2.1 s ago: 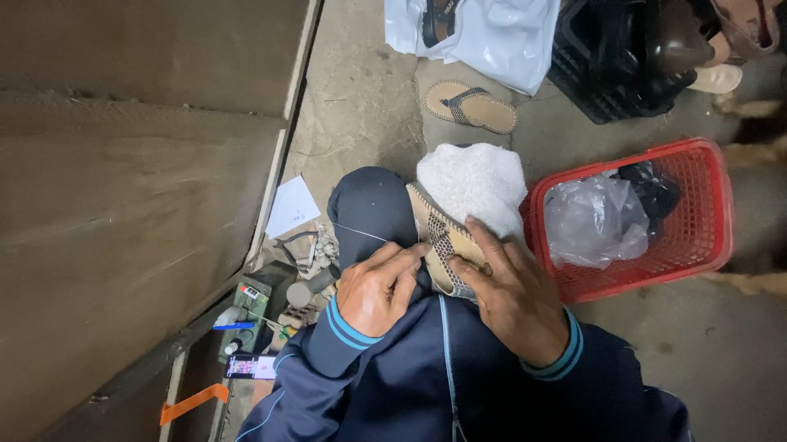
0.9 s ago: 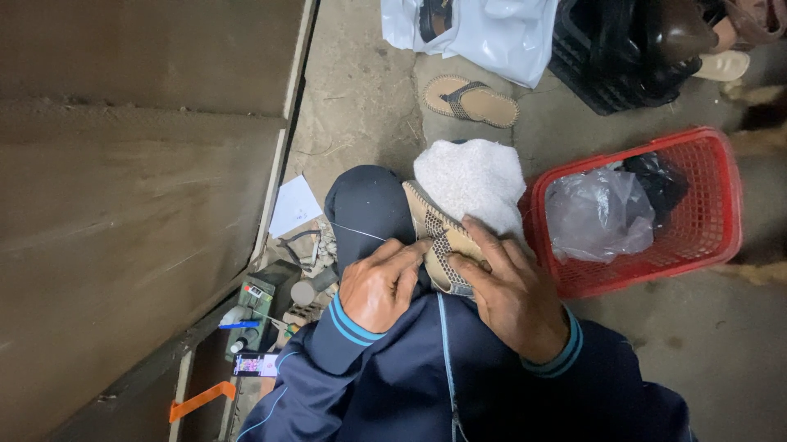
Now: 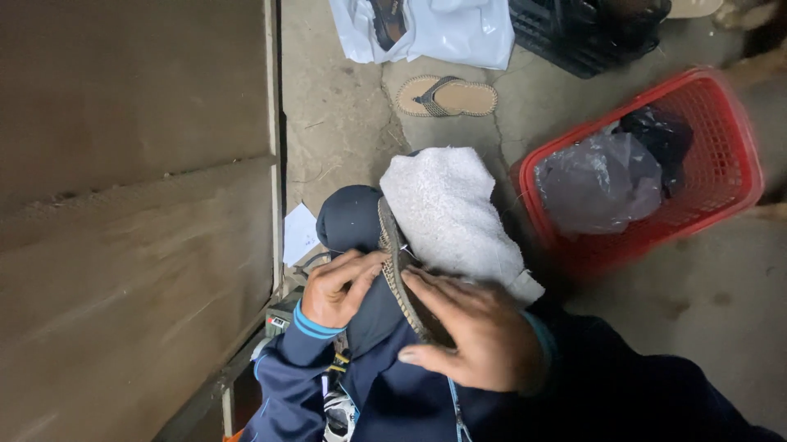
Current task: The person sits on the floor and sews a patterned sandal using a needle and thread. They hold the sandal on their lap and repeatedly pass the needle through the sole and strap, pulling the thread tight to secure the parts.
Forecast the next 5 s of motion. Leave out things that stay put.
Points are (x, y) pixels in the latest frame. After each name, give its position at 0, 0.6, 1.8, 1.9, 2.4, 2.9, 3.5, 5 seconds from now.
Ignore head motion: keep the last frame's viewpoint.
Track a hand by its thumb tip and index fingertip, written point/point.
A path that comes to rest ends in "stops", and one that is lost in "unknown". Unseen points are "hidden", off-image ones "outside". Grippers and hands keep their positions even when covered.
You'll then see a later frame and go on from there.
tan sandal with patterned strap: (398, 270) (387, 282) (401, 283) (405, 282) (406, 276) (403, 271) (426, 259) (435, 248)
sewing awl needle: (393, 254) (367, 260) (364, 270) (341, 282) (346, 278) (366, 275) (386, 279) (396, 229)
white thread: (407, 250) (389, 261) (369, 258) (367, 264) (366, 258) (388, 255) (368, 254) (341, 257)
left hand: (374, 271)/(385, 257) (353, 265)/(360, 256) (375, 275)/(342, 290) (356, 283)/(326, 303) (355, 281)/(354, 300) (375, 272)/(378, 276) (394, 279)/(391, 295) (402, 228)/(403, 220)
right hand: (401, 356)/(407, 274) (405, 275)/(405, 274) (413, 259)/(391, 230) (419, 254)/(404, 241) (443, 324)/(438, 329) (425, 314)/(414, 256) (460, 287)/(451, 234) (460, 272)/(462, 265)

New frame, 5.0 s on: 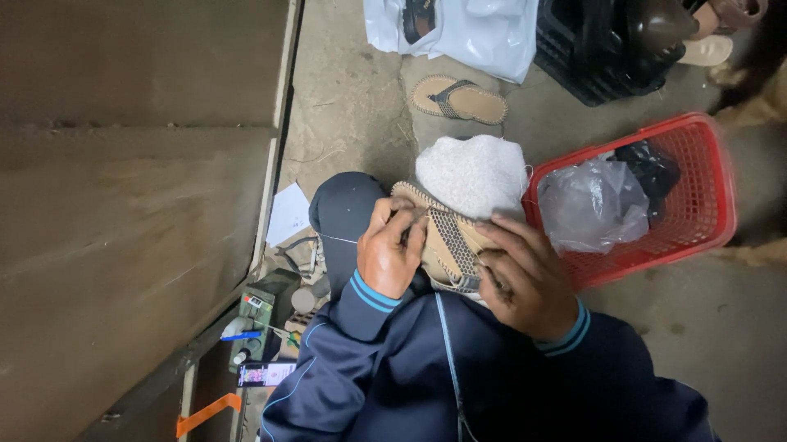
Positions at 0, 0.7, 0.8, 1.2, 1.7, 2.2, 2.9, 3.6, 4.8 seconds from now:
tan sandal with patterned strap: (453, 242) (457, 243) (456, 245) (453, 255) (445, 254) (420, 249) (434, 256) stops
sewing awl needle: (414, 219) (437, 263) (435, 267) (431, 284) (435, 283) (373, 273) (269, 294) (333, 276) (410, 264)
white thread: (344, 241) (357, 245) (355, 246) (360, 244) (364, 251) (373, 248) (345, 268) (377, 254) (359, 255)
left hand: (421, 219)/(423, 211) (443, 259)/(454, 257) (443, 265)/(450, 262) (445, 269)/(452, 267) (450, 286)/(455, 296) (385, 271)/(392, 258) (253, 275)/(267, 295) (342, 267)/(344, 262) (412, 274)/(424, 261)
right hand: (476, 268)/(480, 262) (470, 286)/(473, 274) (478, 279)/(481, 274) (477, 285)/(471, 279) (469, 285)/(472, 285) (422, 313)/(424, 297) (449, 253)/(432, 229) (452, 239)/(444, 231) (533, 216)/(540, 248)

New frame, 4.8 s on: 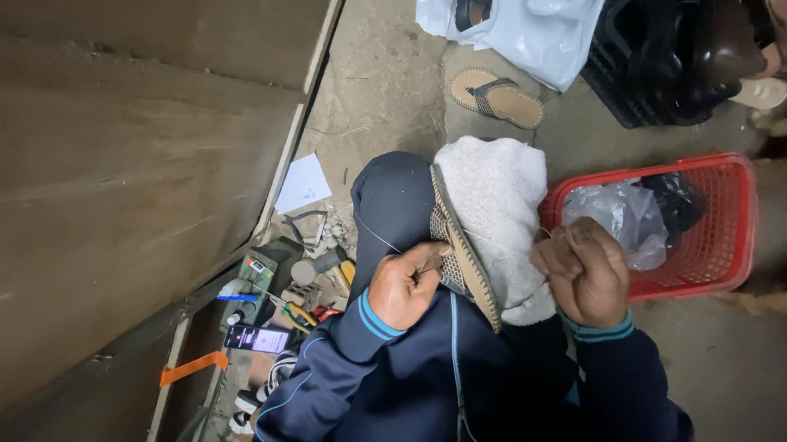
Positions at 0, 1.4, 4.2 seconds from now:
tan sandal with patterned strap: (460, 248) (533, 227) (549, 207)
sewing awl needle: (433, 257) (452, 240) hidden
white thread: (384, 239) (481, 233) (414, 241)
left hand: (433, 266)/(447, 255) (449, 258)/(452, 231) (306, 331)/(268, 340)
right hand: (570, 228)/(573, 262) (581, 244)/(579, 223) (602, 233)/(603, 202)

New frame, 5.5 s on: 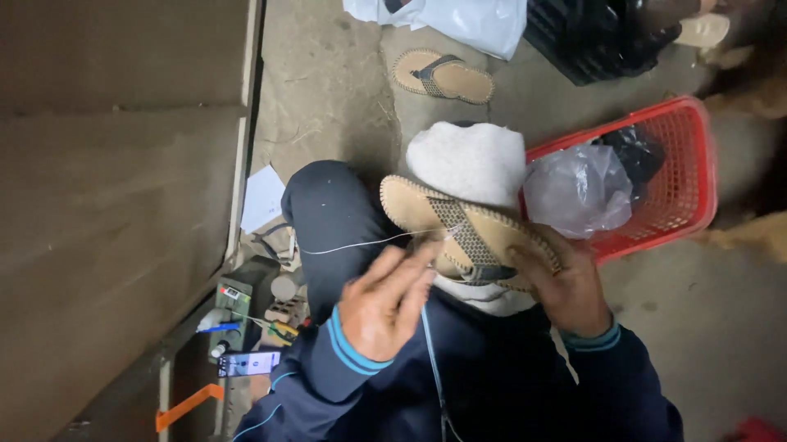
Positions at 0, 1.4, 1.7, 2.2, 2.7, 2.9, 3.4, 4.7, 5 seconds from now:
tan sandal with patterned strap: (470, 237) (466, 241) (466, 240) (399, 255) (396, 255) (396, 267) (403, 261) (408, 256) (406, 251)
sewing awl needle: (437, 242) (449, 233) (445, 233) (393, 235) (401, 228) (372, 241) (385, 239) (337, 251) (349, 248)
white thread: (366, 243) (366, 243) (366, 243) (366, 243) (366, 243) (414, 228) (406, 248) (366, 239) (374, 233)
left hand: (424, 277)/(437, 242) (435, 267)/(446, 235) (431, 265)/(442, 236) (365, 254)/(388, 237) (378, 247)/(390, 232) (370, 250)/(368, 239) (379, 244)/(376, 242) (343, 260)/(342, 276) (358, 250)/(343, 220)
right hand: (515, 252)/(517, 231) (515, 267)/(502, 238) (512, 270)/(501, 232) (435, 307)/(423, 248) (397, 322)/(422, 242) (485, 234)/(490, 224) (434, 273)/(430, 277) (475, 296)/(453, 300) (417, 329)/(413, 250)

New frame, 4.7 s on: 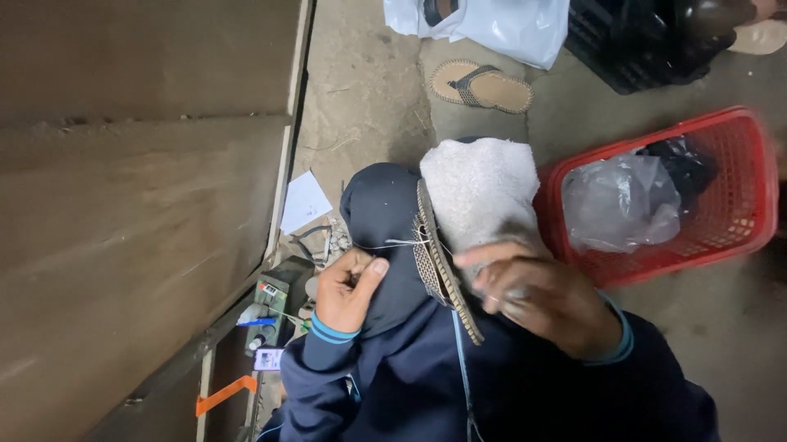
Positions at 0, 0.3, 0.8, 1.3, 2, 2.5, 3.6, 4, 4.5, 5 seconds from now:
tan sandal with patterned strap: (439, 262) (439, 256) (434, 256) (446, 257) (455, 258) (454, 258) (455, 249) (459, 248) (467, 248) (486, 245)
sewing awl needle: (371, 253) (384, 250) (408, 312) (410, 251) (221, 301) (402, 258) (424, 261) (432, 277) (447, 282) (408, 262)
white thread: (400, 243) (406, 238) (386, 249) (414, 231) (351, 260) (414, 246) (368, 252) (372, 260) (375, 261) (418, 256)
left hand: (377, 262)/(375, 277) (392, 253)/(379, 223) (425, 290)/(395, 317) (409, 237)/(411, 230) (193, 288)/(214, 305) (405, 256)/(406, 247) (430, 262)/(441, 245) (432, 279)/(446, 247) (438, 281)/(458, 249) (415, 266)/(413, 234)
right hand: (507, 301)/(485, 304) (448, 331)/(446, 254) (447, 304)/(445, 252) (456, 296)/(465, 285) (573, 220)/(573, 244) (457, 243)/(455, 237) (523, 268)/(487, 252) (469, 295)/(470, 272) (492, 288)/(493, 291) (518, 265)/(508, 259)

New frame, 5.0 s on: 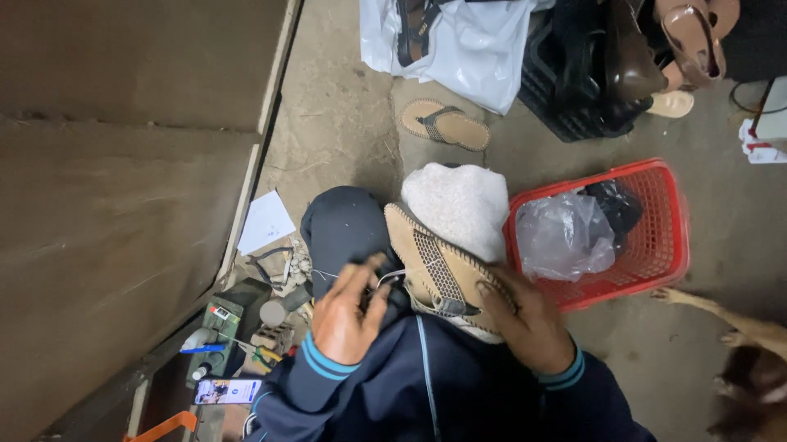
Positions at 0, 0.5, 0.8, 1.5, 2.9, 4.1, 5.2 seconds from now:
tan sandal with patterned strap: (450, 270) (445, 268) (445, 268) (426, 271) (404, 316) (419, 313) (390, 282)
sewing awl needle: (378, 284) (431, 265) (432, 264) (414, 272) (396, 344) (396, 338) (364, 263)
white thread: (389, 276) (348, 274) (348, 274) (348, 274) (348, 274) (348, 274) (389, 239)
left hand: (384, 288)/(383, 256) (413, 299)/(427, 272) (415, 295)/(426, 266) (392, 290)/(416, 270) (400, 350)/(399, 344) (399, 346)/(403, 330) (371, 266)/(363, 266)
right hand: (482, 287)/(472, 282) (472, 285)/(466, 276) (472, 284)/(466, 272) (447, 300)/(443, 270) (432, 397)/(426, 351) (416, 406)/(423, 361) (404, 258)/(405, 253)

